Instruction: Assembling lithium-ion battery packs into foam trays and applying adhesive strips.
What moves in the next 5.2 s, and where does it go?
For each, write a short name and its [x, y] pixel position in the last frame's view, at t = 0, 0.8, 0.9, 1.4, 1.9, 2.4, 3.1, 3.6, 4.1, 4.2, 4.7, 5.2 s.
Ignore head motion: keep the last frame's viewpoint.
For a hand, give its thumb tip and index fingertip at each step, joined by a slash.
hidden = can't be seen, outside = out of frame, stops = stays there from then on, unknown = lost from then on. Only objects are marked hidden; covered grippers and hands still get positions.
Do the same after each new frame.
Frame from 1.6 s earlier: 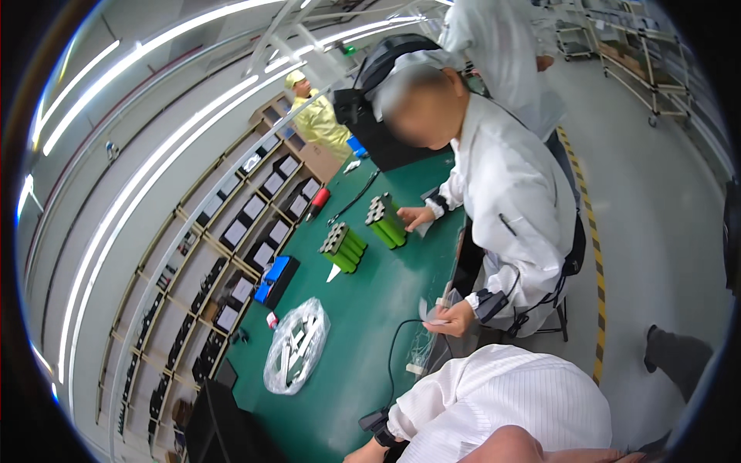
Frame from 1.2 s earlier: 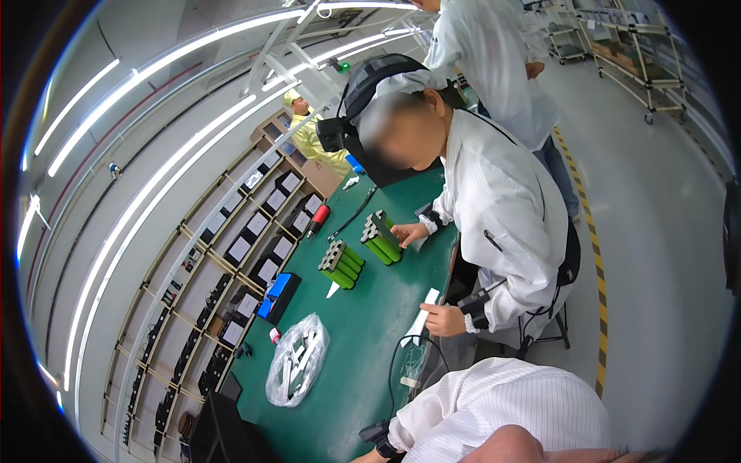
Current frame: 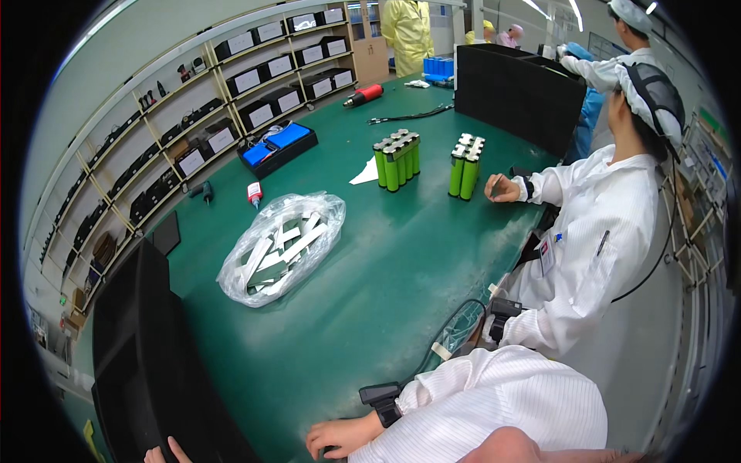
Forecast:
black foam tray with two compartments: [148, 365] [161, 294] [177, 285] [211, 218] [272, 145] [310, 90] [316, 70] [408, 75] [408, 75] [408, 75] hidden hidden
left hand: [169, 433]/[161, 447] outside [272, 454]/outside [306, 424]/[281, 410] [313, 403]/[303, 387] [362, 405]/[360, 387] [363, 398]/[363, 386] [317, 420]/[313, 406] outside outside outside outside
right hand: [325, 460]/[320, 459] [264, 396]/[263, 339] [265, 388]/[272, 333] [306, 314]/[325, 259] [345, 192]/[373, 176] [380, 90]/[373, 103] [381, 85]/[398, 80] [276, 151]/[266, 152] [290, 421]/[279, 421] [293, 422]/[283, 422] [294, 420]/[288, 423] [317, 456]/[311, 461]

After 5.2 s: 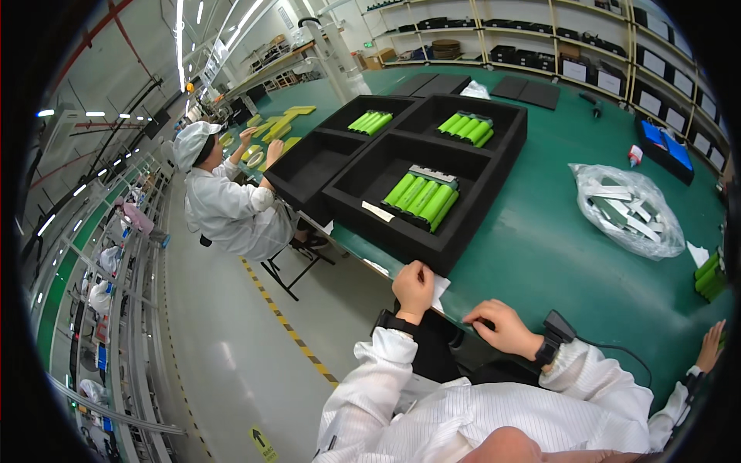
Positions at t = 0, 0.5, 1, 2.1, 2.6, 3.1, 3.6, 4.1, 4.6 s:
green battery pack: [421, 197] [421, 197] [421, 197] [419, 206] [421, 212] [428, 219] [413, 203] [421, 213] [426, 196]
left hand: [426, 266]/[423, 273] [426, 284]/[427, 285] [395, 284]/[398, 293] [386, 212]/[386, 209] [391, 219]/[388, 222] [413, 218]/[406, 226] [395, 207]/[400, 219] [403, 213]/[397, 222] [403, 211]/[398, 210]
right hand: [479, 323]/[471, 319] [489, 332]/[480, 323] [495, 302]/[492, 283] [458, 202]/[461, 218] [447, 214]/[456, 230] [442, 219]/[457, 223] [414, 208]/[445, 203] [427, 220]/[455, 220] [420, 231]/[449, 220]

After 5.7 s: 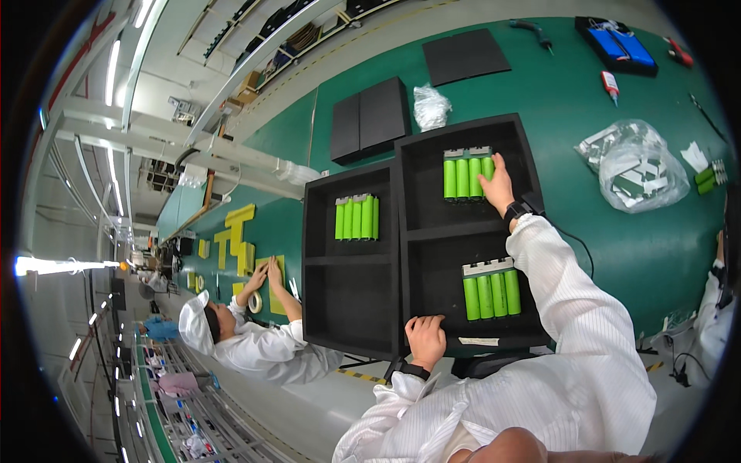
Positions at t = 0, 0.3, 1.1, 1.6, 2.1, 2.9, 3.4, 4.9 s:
green battery pack: [357, 218] [357, 218] [357, 218] [376, 213] [379, 212] [357, 294] [497, 423] [627, 311]
left hand: [439, 327]/[443, 317] [448, 325]/[452, 315] [337, 288]/[329, 276] [367, 217]/[360, 221] [369, 215]/[368, 222] [369, 311]/[368, 290] [473, 397]/[509, 367] [614, 308]/[613, 284]
right hand: [481, 175]/[498, 151] [491, 179]/[506, 157] [471, 181]/[494, 140] [390, 215]/[410, 202] [390, 203]/[398, 195] [372, 326]/[365, 278] [492, 457]/[536, 449] [630, 335]/[652, 294]

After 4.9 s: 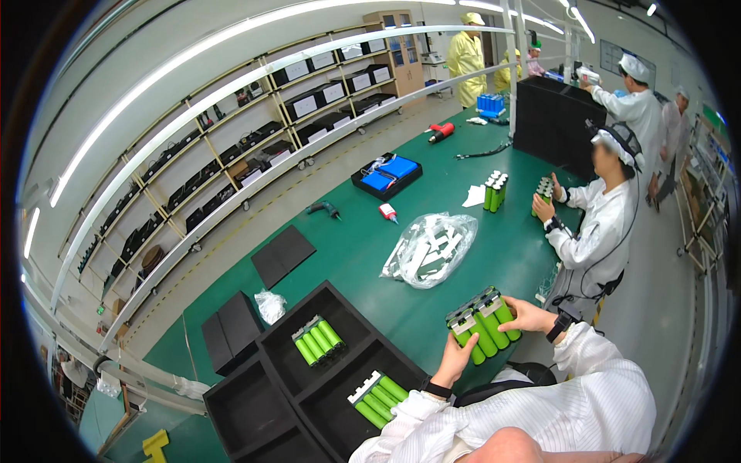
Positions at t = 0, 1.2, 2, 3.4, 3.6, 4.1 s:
green battery pack: [483, 325] [484, 314] [480, 303] stops
left hand: [476, 334]/[464, 325] [488, 329]/[462, 328] [485, 324]/[456, 318] [471, 322]/[447, 314] [471, 325]/[447, 316] [474, 329]/[452, 320]
right hand: [499, 332]/[491, 299] [497, 320]/[482, 301] [496, 302]/[493, 293] [510, 346]/[504, 347] [526, 339]/[521, 342] [500, 293]/[482, 276]

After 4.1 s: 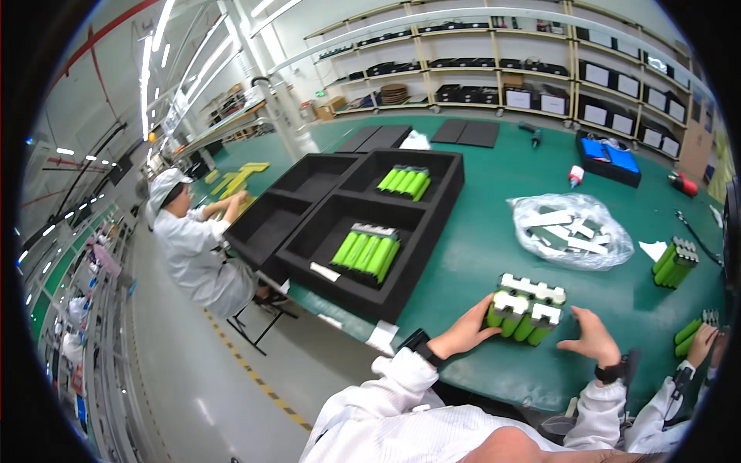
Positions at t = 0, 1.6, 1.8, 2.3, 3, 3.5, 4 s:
green battery pack: [526, 310] [533, 311] [538, 309] [510, 307] [520, 305] stops
left hand: [498, 331]/[497, 293] [389, 299]/[376, 293] [394, 299]/[379, 285] [471, 253]/[469, 241] [491, 266]/[493, 266] [491, 266]/[492, 265] [470, 253]/[472, 250]
right hand: [562, 346]/[573, 308] [532, 343]/[543, 318] [541, 340]/[553, 314] [514, 339]/[526, 302] [598, 258]/[599, 244] [594, 256]/[594, 248] [601, 228]/[604, 219]

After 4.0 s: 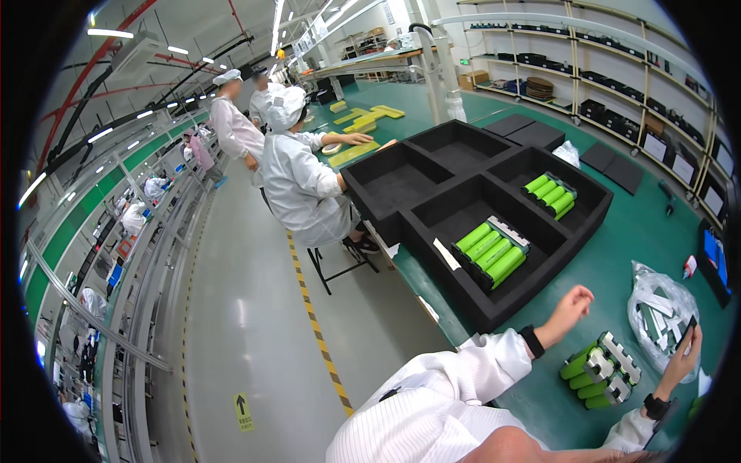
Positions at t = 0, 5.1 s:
left hand: [589, 299]/[591, 297] [493, 371]/[492, 369]

